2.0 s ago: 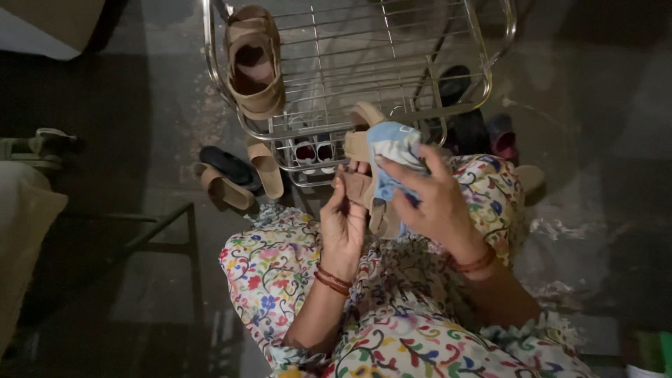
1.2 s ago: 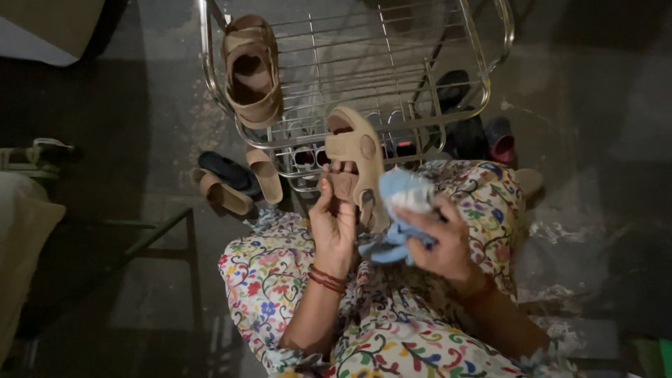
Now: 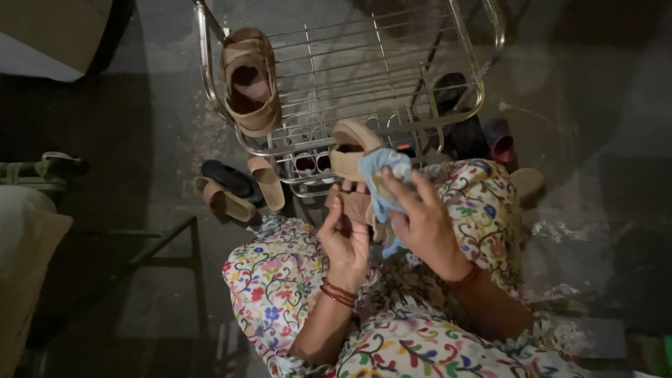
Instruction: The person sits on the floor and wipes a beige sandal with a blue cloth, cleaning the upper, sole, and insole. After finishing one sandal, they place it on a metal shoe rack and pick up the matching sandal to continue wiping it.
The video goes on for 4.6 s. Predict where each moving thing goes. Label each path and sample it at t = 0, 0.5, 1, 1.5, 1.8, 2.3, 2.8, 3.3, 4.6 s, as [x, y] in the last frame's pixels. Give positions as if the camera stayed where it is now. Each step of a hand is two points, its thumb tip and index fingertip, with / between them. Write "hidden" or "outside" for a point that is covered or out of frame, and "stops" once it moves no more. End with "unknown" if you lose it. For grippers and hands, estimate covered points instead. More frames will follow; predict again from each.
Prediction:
beige sandal with straps: [359, 178] [356, 169] [356, 174] [351, 170] [378, 171] [349, 205] [364, 233] [339, 219] [335, 215]
light blue cloth: [385, 184] [387, 230] [377, 163] [385, 237] [405, 206] [407, 192] [346, 176] [392, 231] [414, 253]
left hand: [335, 199]/[340, 179] [324, 189]/[327, 174] [329, 195]/[331, 179] [325, 191]/[328, 175] [347, 196]/[353, 187] [364, 246]/[363, 236] [355, 240]/[350, 245] [330, 231]/[323, 246] [332, 220]/[317, 237]
right hand: [393, 210]/[388, 172] [390, 252]/[389, 234] [387, 190]/[380, 162] [399, 251]/[385, 233] [411, 231]/[401, 212] [407, 188]/[401, 161] [372, 196]/[335, 178] [419, 251]/[382, 231] [431, 263]/[417, 255]

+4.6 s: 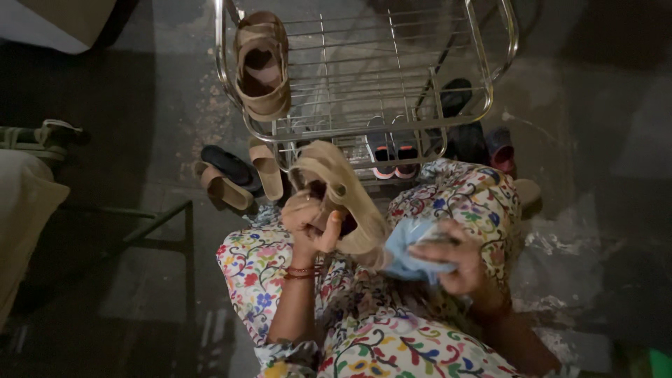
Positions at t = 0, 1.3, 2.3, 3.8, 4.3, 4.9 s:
beige sandal with straps: [339, 204] [361, 193] [347, 205] [348, 205] [343, 197] [347, 189]
light blue cloth: [413, 249] [420, 193] [380, 181] [379, 199] [404, 231] [371, 206]
left hand: [336, 209]/[319, 225] [377, 221]/[333, 202] [350, 230]/[340, 225] [355, 216]/[336, 225] [335, 203]/[330, 212] [359, 214]/[345, 211]
right hand: [429, 260]/[416, 251] [416, 193]/[429, 180] [385, 196]/[372, 173] [386, 223]/[367, 194] [405, 251]/[395, 229] [384, 228]/[362, 211]

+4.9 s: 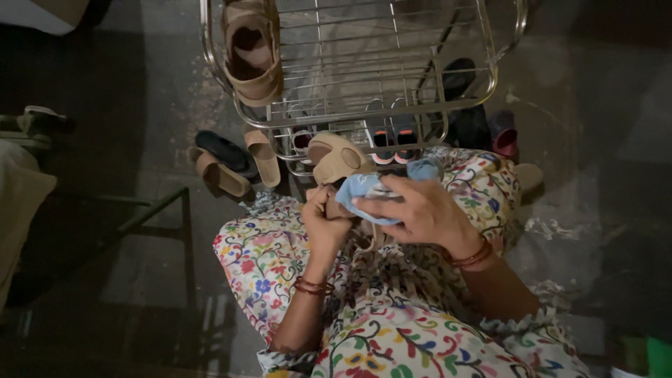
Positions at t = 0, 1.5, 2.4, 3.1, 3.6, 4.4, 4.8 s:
beige sandal with straps: [344, 176] [355, 189] [362, 187] [371, 174] [370, 173] [376, 170] [360, 189]
light blue cloth: [370, 195] [414, 201] [423, 221] [394, 210] [418, 203] [413, 169] [399, 186]
left hand: [357, 202]/[342, 199] [343, 197]/[344, 185] [356, 189]/[355, 186] [367, 186]/[378, 181] [359, 187]/[371, 185] [383, 203]/[339, 172] [339, 178]/[346, 148]
right hand: [383, 218]/[359, 200] [427, 198]/[415, 175] [433, 225]/[429, 203] [378, 221]/[392, 204] [409, 203]/[425, 190] [395, 171]/[418, 149] [381, 195]/[400, 164]

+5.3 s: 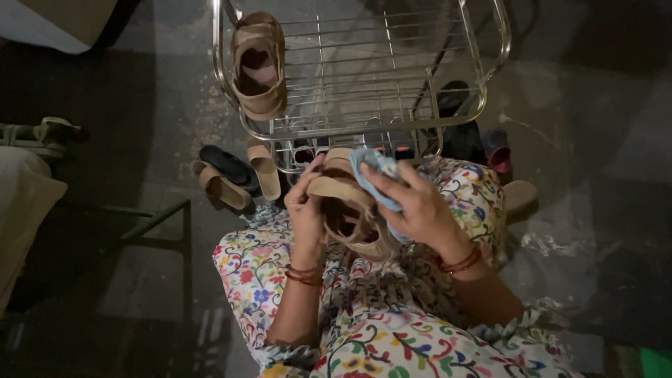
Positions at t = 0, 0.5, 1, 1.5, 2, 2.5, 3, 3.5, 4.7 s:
beige sandal with straps: [352, 205] [342, 211] [339, 217] [341, 223] [339, 214] [358, 227] [351, 213] [351, 193] [366, 225]
light blue cloth: [378, 178] [392, 219] [379, 234] [358, 204] [396, 240] [368, 192] [402, 217] [376, 205] [368, 170]
left hand: [320, 181]/[324, 171] [312, 187]/[307, 170] [300, 186]/[309, 171] [298, 194]/[305, 187] [303, 194]/[300, 193] [332, 197]/[328, 185] [317, 186]/[316, 178] [308, 182]/[305, 174] [341, 189]/[341, 167]
right hand: [381, 200]/[368, 166] [400, 239]/[378, 208] [402, 254]/[370, 240] [367, 220]/[351, 200] [412, 254]/[388, 240] [366, 209]/[355, 186] [407, 231]/[392, 210] [367, 230]/[368, 196] [372, 185]/[353, 166]

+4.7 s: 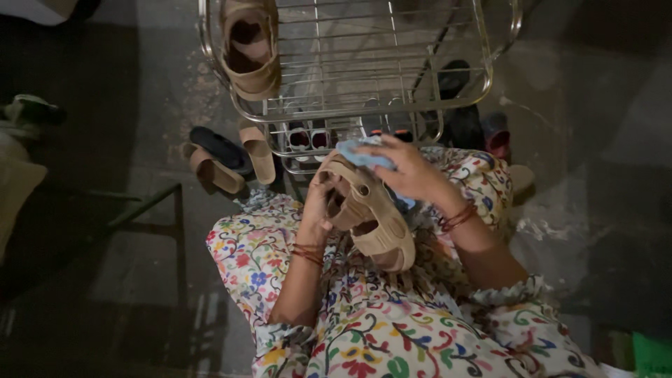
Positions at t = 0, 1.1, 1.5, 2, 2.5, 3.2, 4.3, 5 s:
beige sandal with straps: [364, 211] [337, 184] [352, 204] [343, 198] [353, 179] [372, 159] [381, 165] [367, 157]
light blue cloth: [368, 154] [400, 231] [384, 173] [383, 200] [398, 222] [401, 177] [410, 183] [392, 208]
left hand: [339, 174]/[339, 150] [303, 163]/[298, 145] [317, 165]/[321, 142] [310, 171]/[307, 146] [311, 164]/[316, 155] [350, 181]/[355, 169] [358, 196]/[353, 180] [338, 187]/[332, 178]
right hand: [372, 170]/[352, 151] [417, 243]/[397, 227] [396, 179]/[371, 161] [399, 221]/[373, 202] [402, 231]/[401, 203] [393, 200]/[397, 167] [404, 196]/[410, 168] [392, 218]/[389, 194]

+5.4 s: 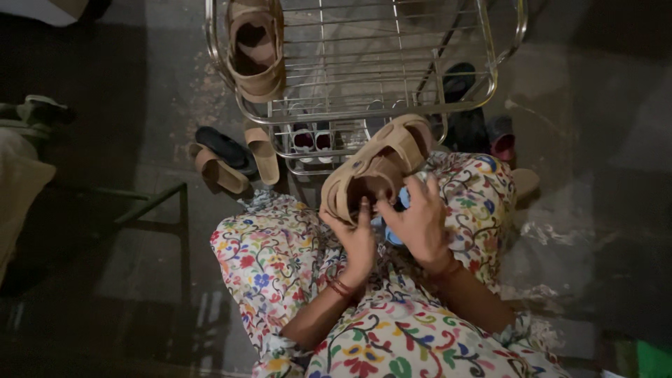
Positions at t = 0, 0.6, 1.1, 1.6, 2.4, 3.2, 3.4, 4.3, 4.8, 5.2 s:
beige sandal with straps: [376, 170] [358, 177] [357, 176] [348, 171] [355, 181] [349, 170] [351, 165] [364, 155] [352, 149] [344, 159]
light blue cloth: [398, 215] [405, 191] [392, 153] [401, 229] [385, 197] [384, 208] [395, 227] [412, 214] [380, 219] [378, 247]
left hand: [364, 203]/[332, 192] [350, 193]/[351, 172] [340, 180]/[339, 172] [326, 176]/[323, 173] [314, 182]/[330, 174] [315, 170]/[324, 155] [321, 177]/[326, 162] [376, 196]/[361, 178] [369, 190]/[351, 174] [373, 194]/[353, 179]
right hand: [383, 198]/[405, 180] [376, 205]/[401, 186] [385, 159]/[390, 134] [414, 227]/[401, 214] [390, 217]/[374, 187] [391, 229]/[376, 199] [395, 252]/[388, 230] [384, 228]/[391, 213] [374, 215]/[382, 195] [365, 213]/[376, 201]

